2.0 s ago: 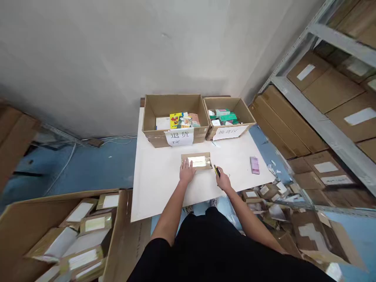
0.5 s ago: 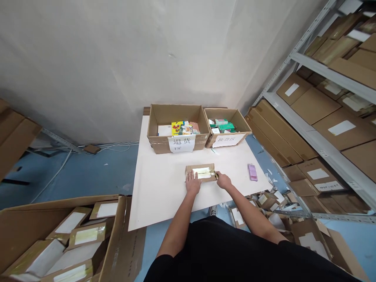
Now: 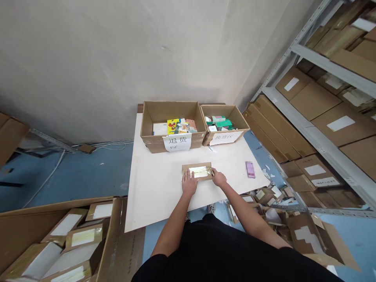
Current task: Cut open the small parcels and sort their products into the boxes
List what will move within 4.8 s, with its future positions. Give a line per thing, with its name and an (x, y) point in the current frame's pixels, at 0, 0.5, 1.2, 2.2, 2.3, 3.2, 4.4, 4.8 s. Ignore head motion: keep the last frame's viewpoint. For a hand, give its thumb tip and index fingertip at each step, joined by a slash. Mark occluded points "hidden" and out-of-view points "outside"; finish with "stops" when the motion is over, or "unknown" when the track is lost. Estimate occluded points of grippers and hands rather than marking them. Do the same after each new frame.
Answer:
small taped cardboard parcel: (197, 172) (198, 172) (200, 173) (200, 174) (204, 171) (214, 172) stops
yellow and black utility knife: (213, 172) (214, 179) (217, 180) (218, 169) (221, 160) (233, 170) (233, 173) (238, 177)
left hand: (197, 180)/(193, 172) (198, 180)/(193, 172) (203, 182)/(198, 175) (202, 184)/(193, 182) unknown
right hand: (215, 178)/(213, 170) (217, 185)/(213, 177) (212, 182)/(215, 180) (212, 177)/(214, 169) (215, 168)/(218, 163) (233, 174)/(228, 167) (234, 180)/(229, 172) (239, 181)/(233, 174)

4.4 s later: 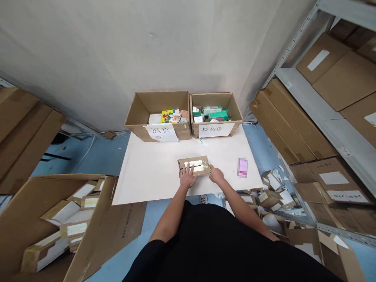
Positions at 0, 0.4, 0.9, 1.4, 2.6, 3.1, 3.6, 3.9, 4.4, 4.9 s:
yellow and black utility knife: (210, 168) (214, 173) (219, 173) (218, 166) stops
right hand: (212, 176)/(209, 167) (217, 178)/(213, 169) (217, 171)/(218, 173) (202, 175)/(199, 166) (210, 166)/(214, 158) (199, 169)/(196, 164) (202, 165)/(200, 162) (197, 169)/(198, 160) (200, 157)/(196, 147) (193, 164)/(196, 155)

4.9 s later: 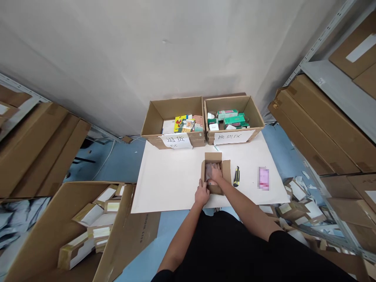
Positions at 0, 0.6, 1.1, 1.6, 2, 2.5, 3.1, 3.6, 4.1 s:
small taped cardboard parcel: (215, 173) (215, 174) (184, 173) (166, 176) stops
flat pink product packet: (211, 176) (210, 179) (211, 175) (208, 176) (209, 177) (206, 177) (210, 175) (203, 150) (207, 146)
clear plastic wrap: (210, 171) (209, 177) (209, 167) (209, 170) (209, 170) (189, 176) hidden hidden hidden
left hand: (207, 190)/(207, 185) (206, 191)/(207, 185) (175, 188)/(177, 182) (183, 187)/(183, 179) (208, 183)/(208, 174) (196, 183)/(196, 181) (207, 178)/(208, 177) (197, 163)/(194, 152) (216, 164)/(211, 147)
right hand: (209, 174)/(211, 164) (211, 179)/(208, 174) (212, 166)/(208, 163) (213, 187)/(210, 177) (218, 188)/(215, 178) (213, 191)/(208, 180) (214, 179)/(215, 171) (212, 159)/(210, 151) (218, 162)/(210, 153)

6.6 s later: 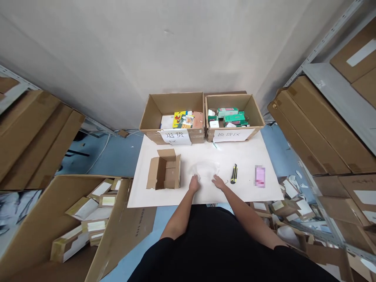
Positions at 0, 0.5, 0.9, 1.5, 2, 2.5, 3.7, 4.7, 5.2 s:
small taped cardboard parcel: (166, 171) (166, 171) (170, 176) (176, 181) (215, 179) outside hidden hidden hidden
clear plastic wrap: (205, 172) (204, 176) (178, 169) (173, 184) (211, 183) outside hidden hidden hidden
left hand: (199, 185)/(200, 175) (186, 181)/(189, 176) (169, 191)/(169, 189) (174, 203)/(174, 198) (202, 207)/(204, 204) outside (260, 269)/(271, 258) (44, 280)/(33, 272) (85, 242)/(80, 243)
right hand: (212, 179)/(211, 176) (208, 174)/(208, 168) (179, 176)/(179, 173) (180, 201)/(179, 192) (217, 209)/(215, 206) outside (291, 271)/(301, 259) (56, 250)/(42, 244) (89, 225)/(80, 222)

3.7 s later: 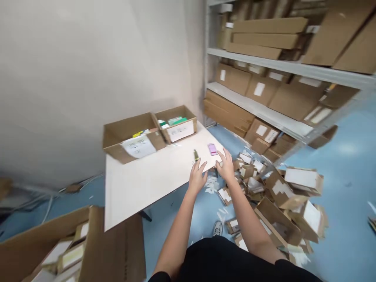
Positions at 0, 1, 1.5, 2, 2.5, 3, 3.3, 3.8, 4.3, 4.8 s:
small parcel with yellow tape and white label: (72, 258) (72, 258) (72, 258) outside outside outside (66, 204) (145, 157) (161, 164) (160, 165)
left hand: (205, 172)/(206, 162) outside outside unknown
right hand: (217, 161)/(216, 152) outside outside (85, 270)/(78, 278) (63, 280)/outside (15, 273)/outside (76, 209)/(65, 205) (151, 166)/(147, 161) (171, 159)/(167, 154) (194, 154)/(195, 153)

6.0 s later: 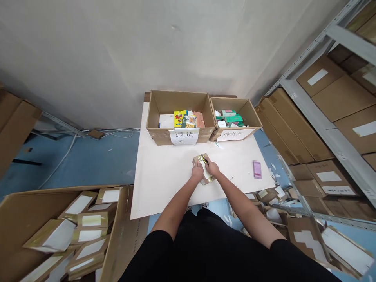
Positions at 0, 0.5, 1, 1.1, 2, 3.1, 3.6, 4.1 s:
yellow and black utility knife: (205, 161) (206, 163) (214, 181) (214, 181) (228, 173) (228, 173) (233, 178) (217, 158)
small parcel with yellow tape and white label: (203, 168) (203, 169) (205, 168) (205, 168) (213, 171) (213, 171) (214, 172) (209, 172)
left hand: (207, 177)/(204, 163) (204, 178)/(202, 163) (202, 177)/(201, 163) (203, 178)/(200, 163) (215, 177)/(213, 167) (215, 177)/(212, 167) (214, 174)/(213, 166) (206, 183)/(203, 179)
right hand: (207, 164)/(206, 158) (207, 167)/(205, 161) (220, 189)/(215, 181) (221, 188)/(216, 180) (233, 177)/(231, 172) (233, 177)/(230, 171) (235, 181)/(236, 176) (213, 160)/(219, 155)

